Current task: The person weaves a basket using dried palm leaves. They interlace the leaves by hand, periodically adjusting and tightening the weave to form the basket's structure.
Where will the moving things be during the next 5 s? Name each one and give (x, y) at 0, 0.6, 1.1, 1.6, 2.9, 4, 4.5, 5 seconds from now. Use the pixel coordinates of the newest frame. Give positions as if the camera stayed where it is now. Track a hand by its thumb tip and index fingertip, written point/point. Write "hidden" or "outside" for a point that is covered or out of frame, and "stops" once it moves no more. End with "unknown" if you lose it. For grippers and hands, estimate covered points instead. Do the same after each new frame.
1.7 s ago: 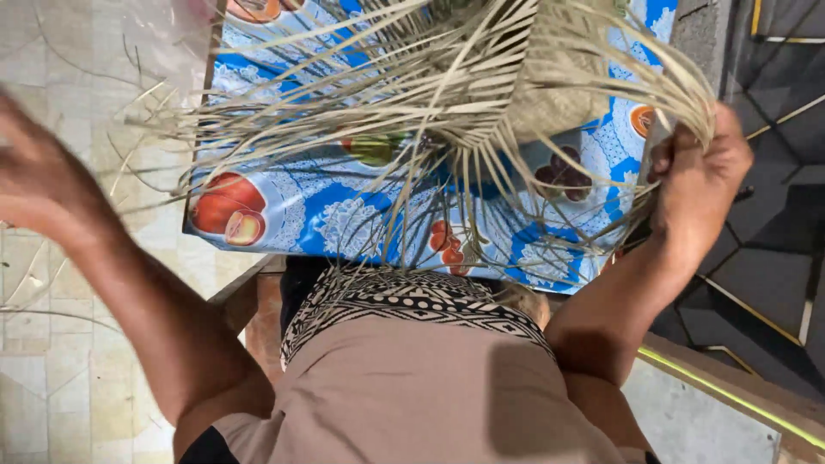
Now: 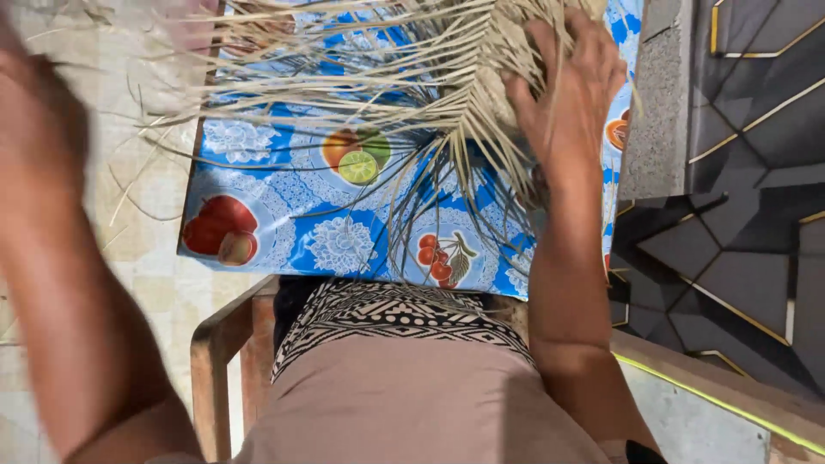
partly woven palm leaf basket: (503, 71) (532, 26) (525, 31) (512, 42) (498, 53) (493, 54) (498, 52) (510, 40)
right hand: (512, 68)/(527, 30) (660, 196)/(664, 179) (518, 119)/(508, 101) (493, 142)/(491, 135) (486, 141)/(486, 140) (484, 144)/(483, 143) (556, 137)/(551, 128) (487, 140)/(484, 133)

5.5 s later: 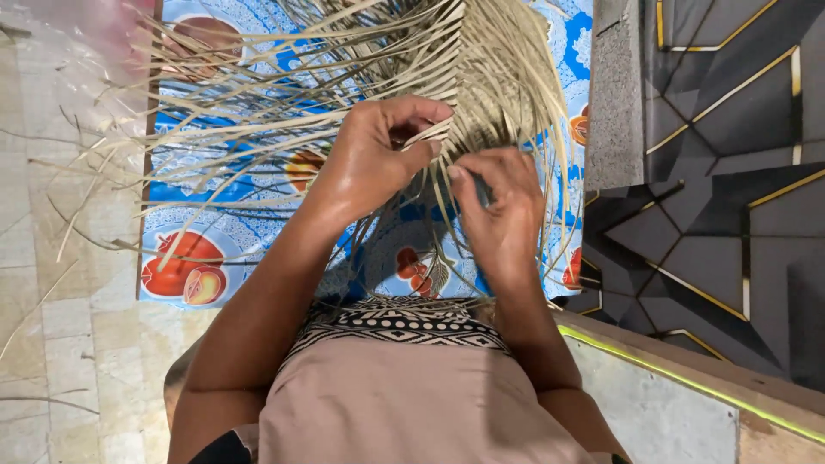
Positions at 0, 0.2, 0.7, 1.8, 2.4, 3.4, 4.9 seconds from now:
partly woven palm leaf basket: (480, 75) (480, 80) (474, 70) (466, 72) (460, 65) (460, 63) (459, 58)
left hand: (435, 136)/(452, 108) (423, 138)/(445, 108) (416, 143)/(422, 122) (413, 141)/(419, 145) (415, 133)/(410, 121) (415, 151)/(397, 95) (396, 150)/(389, 131)
right hand: (457, 164)/(456, 164) (466, 156)/(457, 164) (455, 154)/(443, 152) outside (435, 130)/(416, 122) (349, 200)/(349, 191) (430, 145)/(424, 141)

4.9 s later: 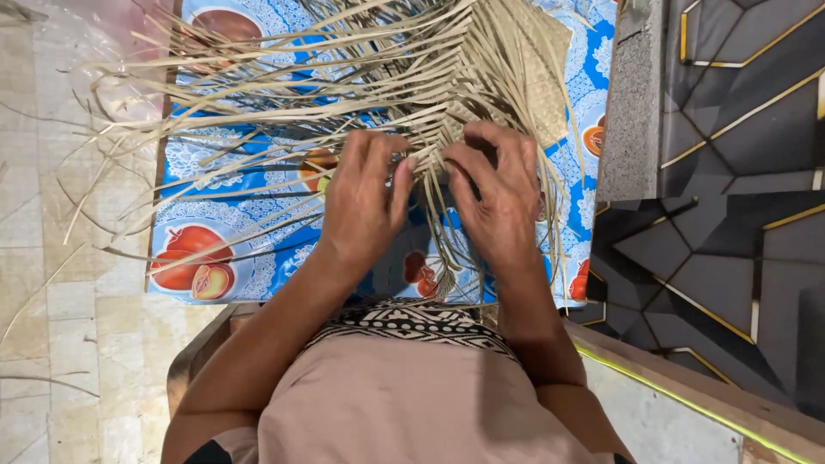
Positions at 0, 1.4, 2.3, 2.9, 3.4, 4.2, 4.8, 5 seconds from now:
partly woven palm leaf basket: (482, 77) (481, 88) (488, 85) (480, 84) (477, 86) (478, 93) stops
left hand: (414, 164)/(408, 145) (430, 163)/(436, 156) (434, 158)/(437, 160) (438, 153)/(442, 148) (434, 155)/(432, 149) (413, 152)/(389, 97) (347, 212)/(366, 205) (389, 188)/(399, 168)
right hand: (448, 161)/(443, 157) (436, 165)/(428, 162) (438, 117)/(429, 113) (457, 143)/(440, 138) (436, 144)/(430, 129) (398, 213)/(380, 195) (463, 166)/(454, 148) (457, 178)/(453, 149)

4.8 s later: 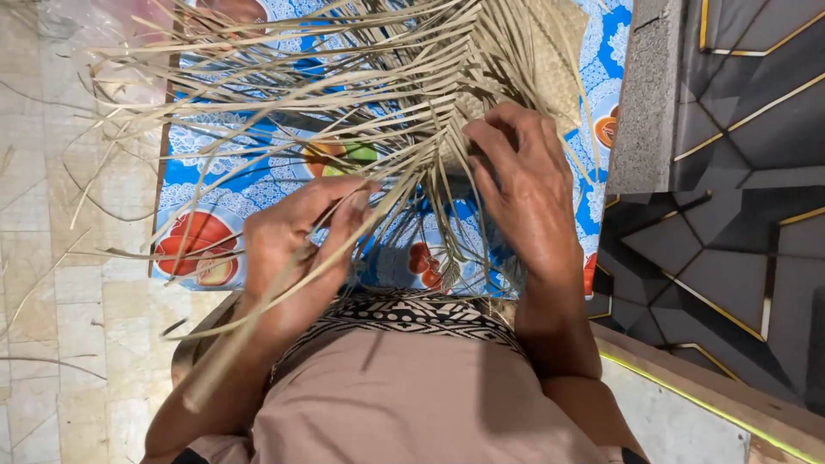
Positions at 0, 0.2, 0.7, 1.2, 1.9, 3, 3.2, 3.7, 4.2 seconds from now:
left hand: (355, 195)/(375, 189) (398, 172)/(409, 151) (420, 149)/(418, 153) (425, 136)/(435, 134) (430, 133)/(437, 139) (433, 140)/(444, 132) (437, 142)/(443, 147) (433, 136)/(437, 144) (434, 136)/(446, 128)
right hand: (475, 151)/(467, 132) (468, 164)/(465, 133) (453, 154)/(445, 142) (444, 140)/(434, 135) (442, 128)/(438, 118) (440, 117)/(439, 116) (443, 103)/(443, 104) (441, 132)/(435, 117) (447, 119)/(445, 112)

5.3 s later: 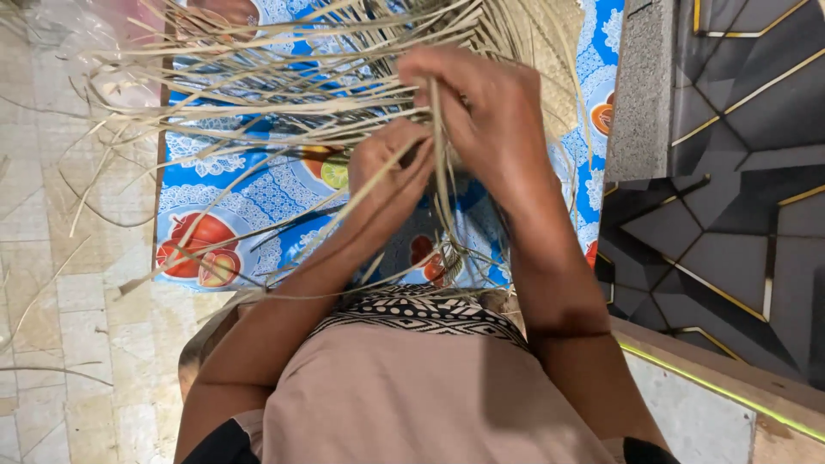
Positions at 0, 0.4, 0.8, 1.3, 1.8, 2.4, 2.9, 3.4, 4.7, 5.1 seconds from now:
left hand: (438, 139)/(439, 157) (449, 147)/(449, 155) (456, 138)/(453, 131) (463, 128)/(447, 119) (454, 129)/(442, 97) (428, 170)/(376, 84) (393, 174)/(412, 163) (440, 130)/(441, 129) (442, 145)/(449, 149) (443, 148)/(449, 150)

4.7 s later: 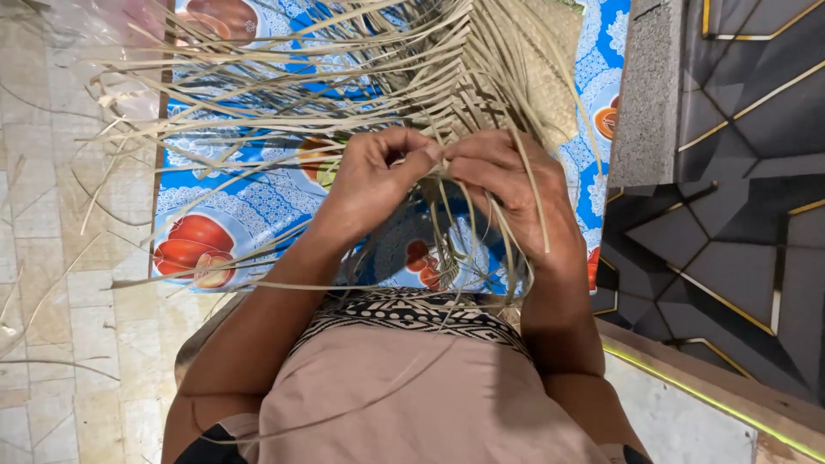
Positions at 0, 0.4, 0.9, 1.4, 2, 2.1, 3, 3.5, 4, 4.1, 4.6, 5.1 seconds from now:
left hand: (434, 148)/(442, 152) (435, 152)/(441, 153) (437, 139)/(442, 127) (445, 145)/(451, 136) (446, 146)/(449, 140) (450, 149)/(450, 145) (434, 140)/(440, 142) (439, 137)/(440, 143) (447, 147)/(409, 189) (444, 143)/(427, 165) (442, 133)/(429, 122) (449, 138)/(440, 127)
right hand: (453, 178)/(442, 173) (436, 141)/(426, 128) (449, 127)/(441, 120) (456, 157)/(454, 138) (457, 179)/(446, 173) (463, 177)/(447, 168) (468, 161)/(461, 155) (453, 208)/(458, 198) (711, 141)/(758, 134) (541, 187)/(538, 169) (455, 128)/(440, 116) (454, 126)/(438, 122)

